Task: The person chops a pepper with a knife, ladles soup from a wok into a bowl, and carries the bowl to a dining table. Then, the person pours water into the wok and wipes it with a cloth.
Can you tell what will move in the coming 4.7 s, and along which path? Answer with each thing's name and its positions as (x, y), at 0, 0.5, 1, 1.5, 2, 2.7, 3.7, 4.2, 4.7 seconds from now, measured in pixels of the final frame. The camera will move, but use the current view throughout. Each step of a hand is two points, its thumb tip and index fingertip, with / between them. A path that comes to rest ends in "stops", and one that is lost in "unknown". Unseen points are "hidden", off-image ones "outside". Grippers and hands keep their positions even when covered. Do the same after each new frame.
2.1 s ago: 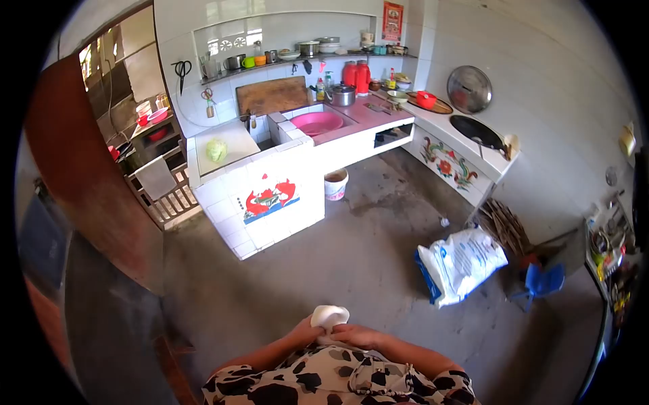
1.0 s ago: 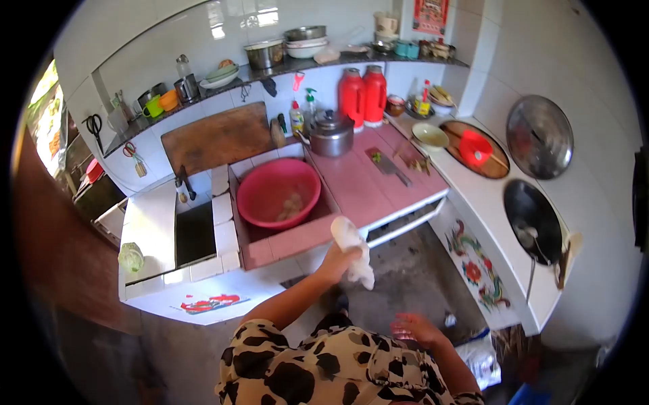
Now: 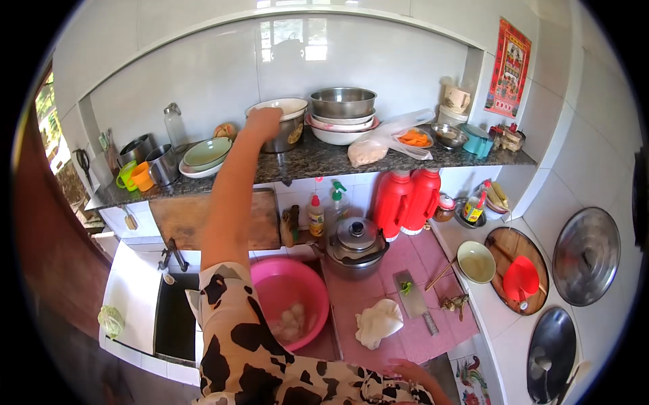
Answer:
white enamel bowl with flower print: (281, 108) (281, 108) (282, 77) (312, 251) (295, 294) (527, 349) (533, 341) (531, 339) (526, 339)
metal ladle: (545, 368) (545, 368) (545, 368) (545, 368) (545, 368) (543, 366) (536, 362) (551, 339) (537, 336)
left hand: (274, 123)/(278, 118) (278, 117)/(282, 112) (277, 95)/(280, 91) (274, 273)/(277, 265) (275, 301)/(277, 293) (514, 365)/(519, 364) (518, 354)/(524, 339) (521, 347)/(519, 337) (502, 351)/(497, 341)
right hand: (392, 368)/(390, 362) (389, 373)/(384, 370) (389, 376)/(384, 371) (387, 377)/(383, 373) (411, 387)/(409, 381) (547, 395)/(548, 394) (541, 381)/(539, 378) (563, 367)/(560, 363) (560, 369)/(557, 362)

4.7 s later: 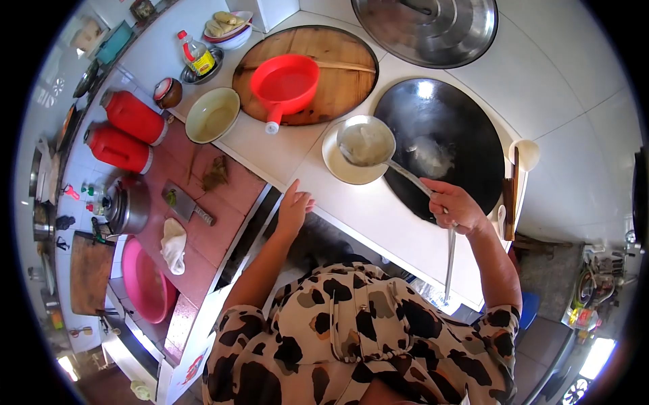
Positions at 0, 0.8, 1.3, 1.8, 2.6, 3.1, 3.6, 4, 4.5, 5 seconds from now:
metal ladle: (367, 143) (418, 124) (448, 145) (424, 124) (361, 148) (452, 146) (437, 158) (425, 128) (374, 138) (386, 138)
left hand: (307, 195)/(298, 182) (288, 185)/(288, 168) (289, 179)/(288, 164) (288, 180)/(288, 164) (289, 179)/(289, 163) (288, 179)/(288, 164) (288, 180)/(287, 164) (288, 180)/(287, 164) (289, 178)/(288, 163) (363, 221)/(362, 211)
right hand: (434, 200)/(422, 183) (443, 200)/(444, 185) (456, 188)/(457, 176) (449, 179)/(444, 168) (413, 213)/(408, 194) (464, 192)/(464, 178) (449, 198)/(447, 187) (455, 193)/(450, 176) (425, 207)/(421, 184) (405, 227)/(414, 202)

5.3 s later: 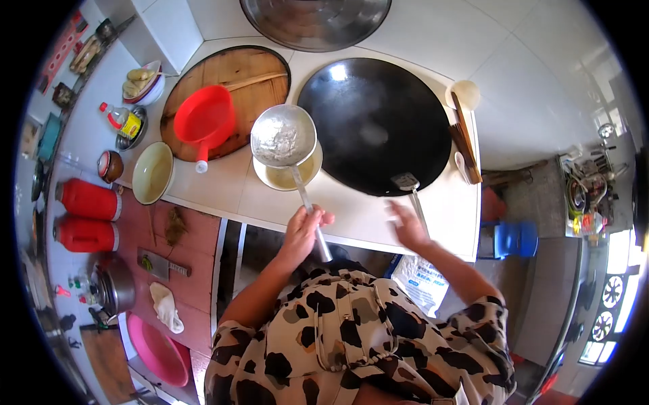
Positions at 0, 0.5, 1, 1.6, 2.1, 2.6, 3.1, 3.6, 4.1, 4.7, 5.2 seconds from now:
metal ladle: (284, 139) (287, 149) (258, 132) (306, 139) (359, 128) (356, 128) (346, 137) (347, 132) (362, 126) (274, 152) (265, 142)
metal spatula: (415, 200) (415, 200) (410, 142) (378, 131) (396, 107) (404, 107) (379, 130) (378, 107) (398, 91) (392, 133) (384, 138)
left hand: (317, 211)/(324, 214) (288, 222)/(297, 227) (271, 214)/(281, 208) (311, 218)/(318, 213) (365, 167)/(361, 179) (359, 164)/(358, 175) (352, 177)/(353, 186) (354, 171)/(356, 176) (356, 173)/(363, 177) (288, 224)/(286, 225) (266, 233)/(261, 222)
right hand: (392, 221)/(389, 201) (418, 259)/(412, 239) (436, 126)/(432, 130) (416, 134)/(410, 134) (438, 102)/(430, 101) (433, 105)/(425, 106) (416, 130)/(410, 129) (425, 98)/(417, 98) (449, 107)/(441, 106) (418, 131)/(413, 132) (404, 149)/(401, 151)

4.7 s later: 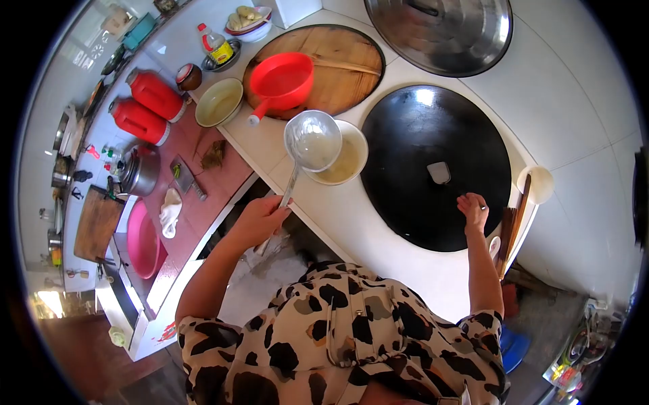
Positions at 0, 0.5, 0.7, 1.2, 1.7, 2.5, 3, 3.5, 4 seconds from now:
white enamel bowl with flower print: (339, 155) (339, 155) (339, 155) (339, 155) (339, 155) (339, 155) (344, 150) (329, 159) (287, 187)
metal ladle: (312, 142) (314, 128) (309, 130) (249, 122) (147, 177) (151, 259) stops
metal spatula: (446, 182) (437, 183) (443, 175) (457, 191) (461, 204) (443, 209) (433, 257) (427, 264) (427, 264)
left hand: (288, 210)/(289, 209) (269, 206)/(271, 194) (267, 207)/(268, 200) (230, 207)/(242, 199) (164, 217)/(167, 213) (198, 204)/(199, 208) (324, 155)/(315, 168) (304, 171)/(305, 187) (263, 200)/(265, 214)
right hand: (471, 194)/(466, 193) (447, 204)/(444, 205) (456, 207)/(453, 210) (482, 222)/(477, 220) (476, 232)/(473, 227) (443, 238)/(440, 239) (408, 304)/(409, 304) (398, 317)/(404, 309) (382, 293)/(385, 286)

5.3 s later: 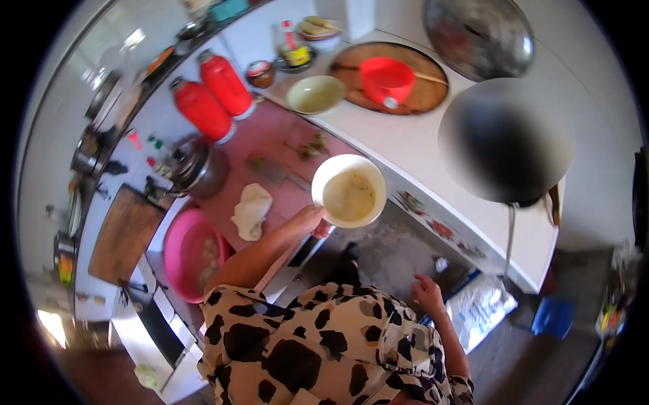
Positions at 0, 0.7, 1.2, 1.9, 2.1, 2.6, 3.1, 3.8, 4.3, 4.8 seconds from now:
white enamel bowl with flower print: (349, 191) (256, 124) stops
metal spatula: (510, 233) (510, 233) (510, 233) (510, 233) (510, 233) (508, 218) (524, 190) (497, 161) (493, 152) (489, 160)
red plastic water scoop: (386, 81) (386, 81) (386, 81) (428, 93) (450, 108) (457, 103) (460, 93) (425, 85) (415, 86) (415, 86)
left hand: (326, 208)/(329, 222) (258, 136)/(263, 142) (369, 97)/(376, 103) (425, 115)/(424, 113) (441, 123)/(440, 121) (453, 120)/(450, 117) (459, 117)/(454, 113) (433, 104)/(431, 106) (362, 173)/(362, 178) (212, 266)/(211, 261)
right hand: (414, 286)/(415, 278) (413, 218)/(413, 214) (426, 213)/(425, 209) (472, 230)/(469, 230) (490, 240)/(488, 239) (511, 254)/(516, 245) (529, 219)/(525, 215) (502, 175)/(504, 176) (476, 159)/(474, 153) (345, 204)/(338, 200)

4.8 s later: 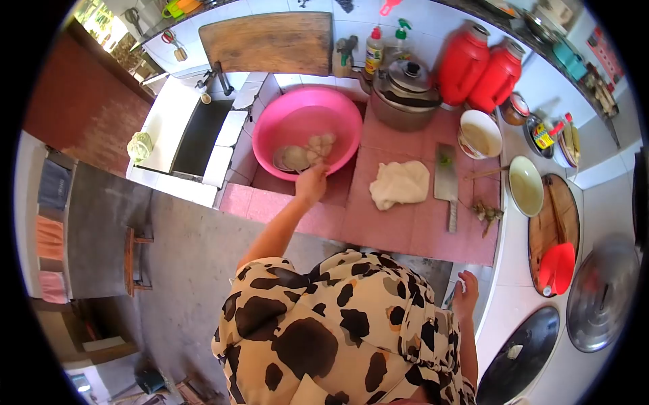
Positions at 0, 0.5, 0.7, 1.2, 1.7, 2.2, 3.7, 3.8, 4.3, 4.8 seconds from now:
beige dishrag: (318, 148) (329, 144) (325, 138) (316, 118) (321, 112) (521, 266) (511, 360) (499, 360) (505, 364) (501, 368)
left hand: (324, 175)/(327, 170) (328, 148)/(334, 137) (329, 131)/(331, 128) (313, 116)/(322, 115) (325, 108)/(330, 107) (511, 273)/(521, 264) (520, 356)/(515, 357) (520, 358)/(515, 360) (511, 357)/(506, 360) (506, 369)/(504, 370)
right hand: (461, 284)/(462, 275) (454, 239)/(453, 234) (430, 192)/(429, 187) (308, 117)/(311, 114) (330, 115)/(332, 115) (504, 274)/(528, 271) (513, 361)/(517, 357) (503, 361)/(506, 357) (507, 365)/(509, 362) (499, 369)/(501, 368)

